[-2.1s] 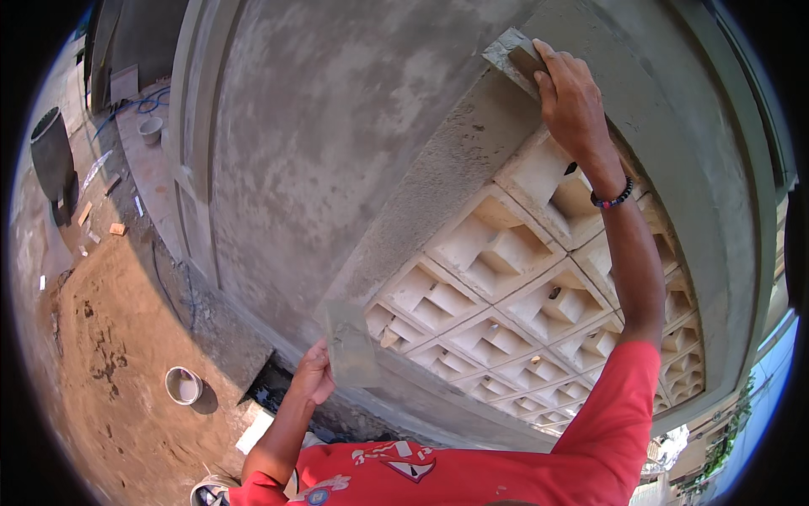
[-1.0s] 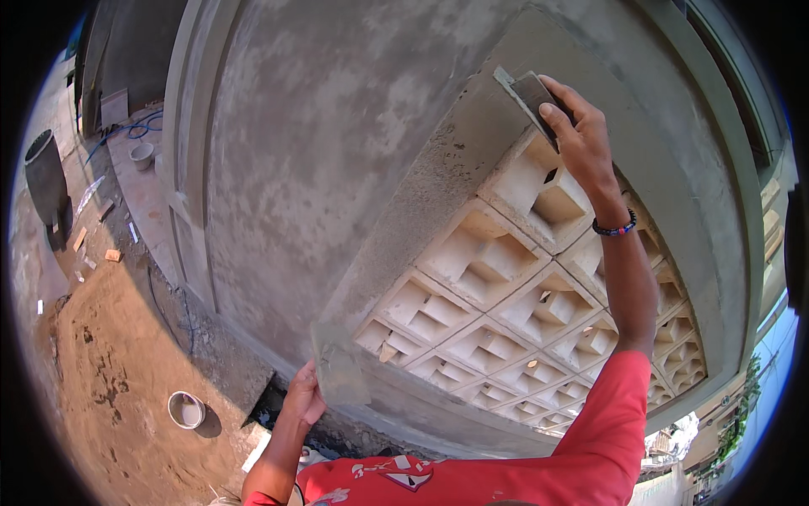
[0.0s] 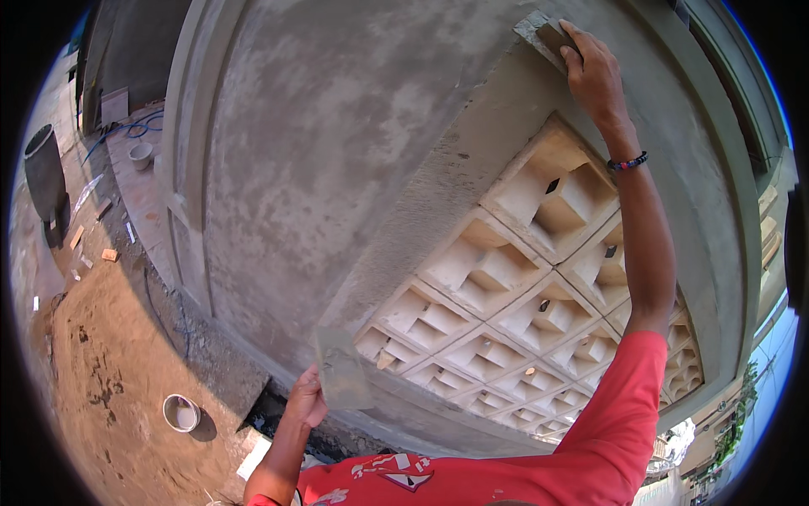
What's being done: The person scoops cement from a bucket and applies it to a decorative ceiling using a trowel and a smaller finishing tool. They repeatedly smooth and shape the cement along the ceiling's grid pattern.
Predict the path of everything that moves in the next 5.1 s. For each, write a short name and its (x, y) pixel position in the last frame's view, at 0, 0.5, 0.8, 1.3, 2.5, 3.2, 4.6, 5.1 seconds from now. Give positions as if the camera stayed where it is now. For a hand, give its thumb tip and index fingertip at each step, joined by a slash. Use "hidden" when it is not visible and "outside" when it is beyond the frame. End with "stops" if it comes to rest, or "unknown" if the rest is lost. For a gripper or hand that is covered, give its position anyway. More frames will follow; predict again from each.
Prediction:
small wooden-handled finishing trowel: (546, 40) (470, 155) (567, 53) (484, 140) (544, 164) (508, 178) (503, 181) (536, 193)
large rectangular trowel with cement: (343, 368) (330, 370) (338, 373) (332, 374) (325, 381) (322, 380) (320, 386) (327, 387)
left hand: (327, 372)/(334, 357) (310, 376)/(324, 358) (321, 378)/(331, 362) (316, 378)/(326, 362) (313, 391)/(320, 374) (299, 382)/(314, 375) (309, 394)/(314, 378) (306, 389)/(321, 380)
right hand: (569, 48)/(567, 22) (498, 160)/(490, 130) (585, 64)/(582, 39) (510, 149)/(504, 121) (556, 175)/(563, 157) (512, 191)/(525, 175) (507, 190)/(520, 174) (543, 205)/(556, 183)

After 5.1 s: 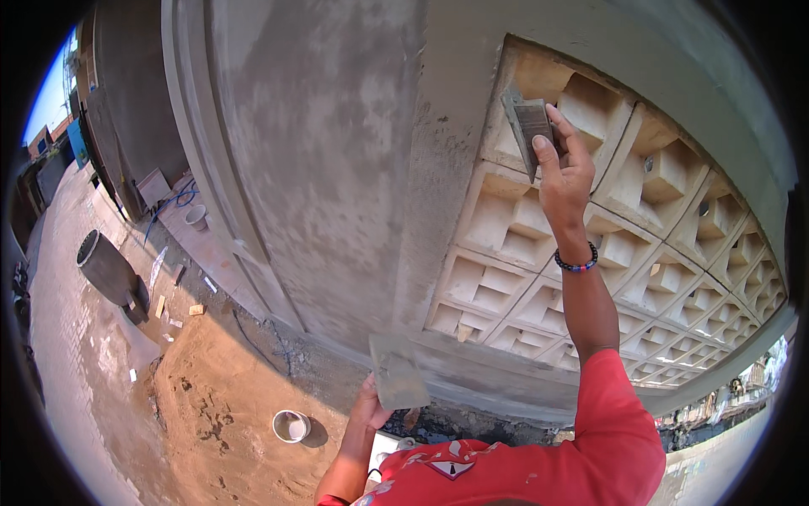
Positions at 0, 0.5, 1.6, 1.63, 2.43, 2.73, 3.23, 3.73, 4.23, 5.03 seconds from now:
small wooden-handled finishing trowel: (526, 129) (467, 89) outside outside outside (671, 71) (761, 250) (769, 218) (777, 245) (779, 235)
large rectangular trowel with cement: (398, 372) (401, 371) (405, 367) (406, 366) (415, 365) (428, 367) (457, 365) (498, 367) (509, 365) (508, 362)
left hand: (376, 378)/(393, 366) (379, 375)/(394, 365) (393, 380)/(398, 360) (393, 379)/(398, 360) (404, 376)/(409, 357) (411, 373)/(424, 362) (440, 367)/(452, 359) (486, 371)/(495, 364) (498, 367)/(506, 361) (495, 362)/(505, 356)
right hand: (538, 138)/(544, 109) (496, 103)/(477, 76) outside outside outside (695, 85)/(675, 55) (763, 265)/(766, 248) (771, 227)/(781, 225) (777, 246)/(784, 242) (782, 241)/(789, 239)

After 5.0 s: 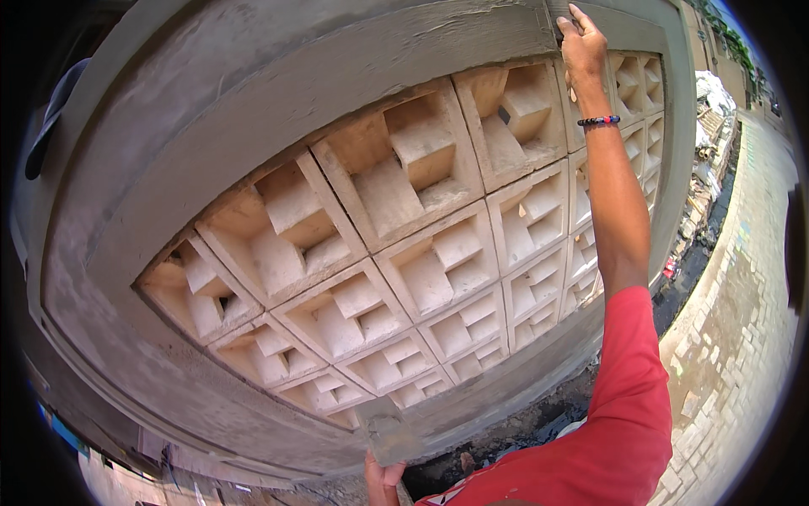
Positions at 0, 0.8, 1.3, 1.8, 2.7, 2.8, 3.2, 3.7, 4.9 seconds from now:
small wooden-handled finishing trowel: (559, 23) (472, 25) (314, 79) (430, 63) (503, 46) (567, 37) (556, 32) (594, 38) (474, 46)
large rectangular trowel with cement: (389, 431) (390, 432) (383, 436) (374, 442) (377, 437) (381, 434) (403, 418) (413, 410) (422, 406)
left hand: (373, 441)/(384, 428) (376, 442)/(385, 431) (368, 449)/(378, 433) (360, 452)/(369, 439) (363, 447)/(372, 435) (367, 445)/(377, 433) (390, 429)/(398, 417) (394, 420)/(405, 409) (404, 416)/(414, 404)
right hand: (568, 22)/(576, 7) (475, 26)/(485, 1) (331, 76)/(337, 40) (437, 63)/(446, 35) (525, 55)/(515, 34) (580, 47)/(575, 31) (563, 30)/(575, 14) (598, 38)/(605, 25) (499, 51)/(498, 28)

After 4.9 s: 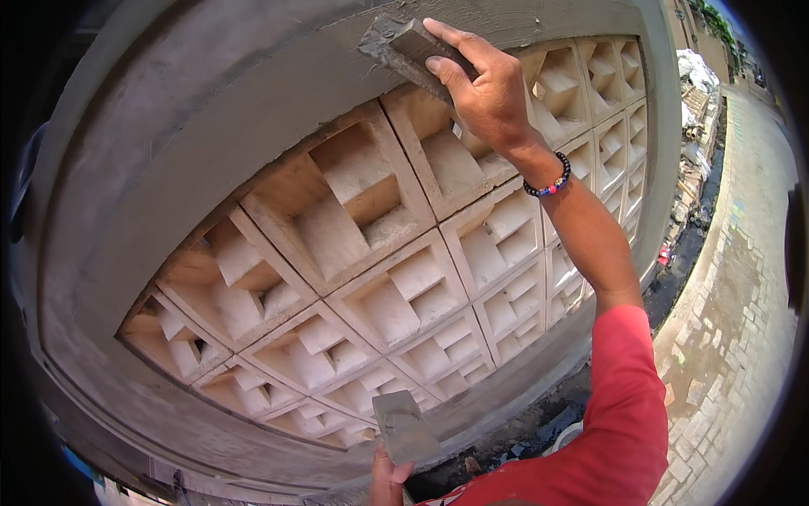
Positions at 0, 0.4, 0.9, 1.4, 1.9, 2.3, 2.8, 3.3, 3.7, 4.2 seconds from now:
small wooden-handled finishing trowel: (407, 53) (516, 14) (404, 44) (534, 29) (237, 227) (486, 9) (212, 259) (493, 98) (459, 84) (291, 171)
large rectangular trowel with cement: (404, 428) (398, 430) (398, 430) (400, 427) (395, 431) (382, 438) (383, 440) (380, 444) (382, 449) (373, 455)
left hand: (387, 438)/(397, 426) (379, 440)/(393, 429) (376, 443)/(391, 429) (386, 436)/(394, 423) (380, 443)/(387, 430) (368, 448)/(375, 435) (363, 452)/(376, 439) (362, 454)/(375, 442) (363, 461)/(376, 447) (354, 467)/(368, 454)
right hand: (438, 55)/(434, 26) (524, 5)/outside (418, 48)/(421, 15) (547, 31)/(553, 13) (268, 224)/(248, 195) outside (232, 257)/(217, 223) (510, 110)/(511, 90) (473, 99)/(487, 87) (297, 189)/(324, 161)

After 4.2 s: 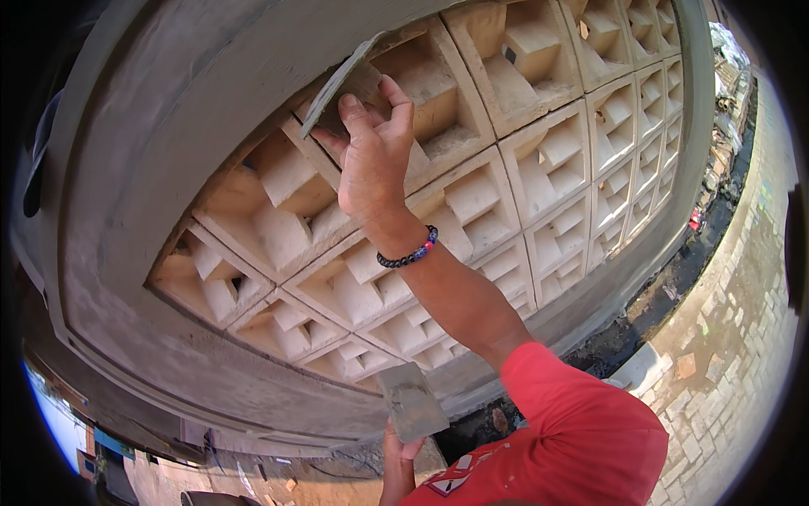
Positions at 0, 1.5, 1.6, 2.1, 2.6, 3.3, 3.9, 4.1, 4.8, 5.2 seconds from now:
small wooden-handled finishing trowel: (344, 86) (434, 335) (417, 356) (421, 369) (430, 356) (435, 388) (483, 202) (478, 97) (402, 64) (333, 82)
large rectangular trowel with cement: (412, 401) (393, 370) (394, 369) (389, 378) (375, 390) (382, 381) (360, 386) (357, 388) (349, 403) (340, 412)
left hand: (393, 415)/(406, 401) (384, 390)/(384, 364) (385, 391)/(385, 364) (382, 397)/(383, 373) (365, 410)/(364, 382) (368, 394)/(367, 373) (349, 400)/(356, 381) (347, 402)/(354, 384) (342, 417)/(346, 398) (331, 426)/(337, 406)
right hand: (353, 100)/(376, 80) (434, 336)/(433, 308) (427, 361)/(419, 336) (432, 363)/(412, 368) (436, 346)/(423, 325) (441, 379)/(428, 368) (516, 220)/(488, 197) (499, 114)/(497, 84) (411, 78)/(428, 50) (337, 98)/(371, 74)

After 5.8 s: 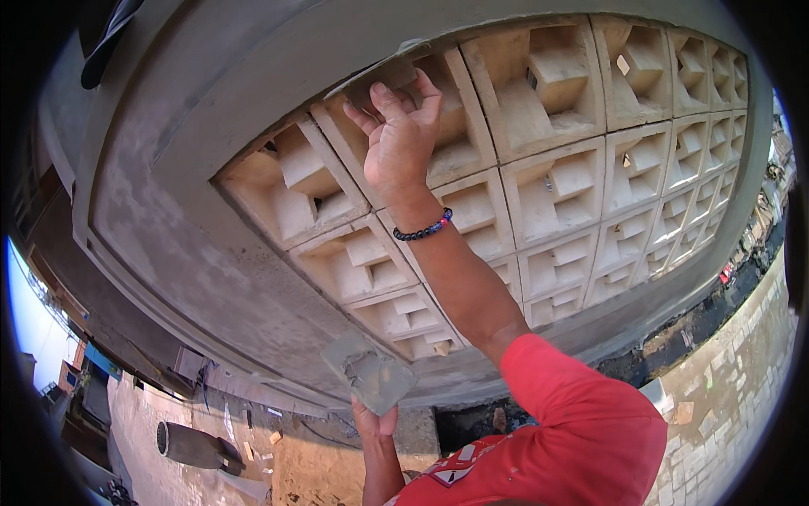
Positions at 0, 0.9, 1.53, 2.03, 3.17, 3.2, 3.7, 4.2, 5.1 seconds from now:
small wooden-handled finishing trowel: (377, 73) (553, 33) (382, 75) (258, 158) (378, 349) (381, 350) (420, 355) (425, 326) (448, 347)
large rectangular trowel with cement: (368, 373) (375, 361) (360, 378) (340, 397) (366, 367) (367, 366) (384, 369) (391, 368) (403, 357)
left hand: (356, 385)/(365, 366) (364, 375)/(373, 357) (352, 392)/(356, 376) (333, 407)/(335, 391) (344, 384)/(367, 356) (346, 383)/(368, 355) (368, 386)/(383, 362) (377, 386)/(388, 361) (390, 372)/(387, 347)
right hand: (379, 89)/(410, 72) (559, 51)/(570, 41) (385, 91)/(415, 73) (265, 173)/(288, 144) (394, 350)/(375, 338) (397, 350)/(378, 339) (440, 347)/(422, 342) (430, 313)/(417, 296) (450, 332)/(438, 327)

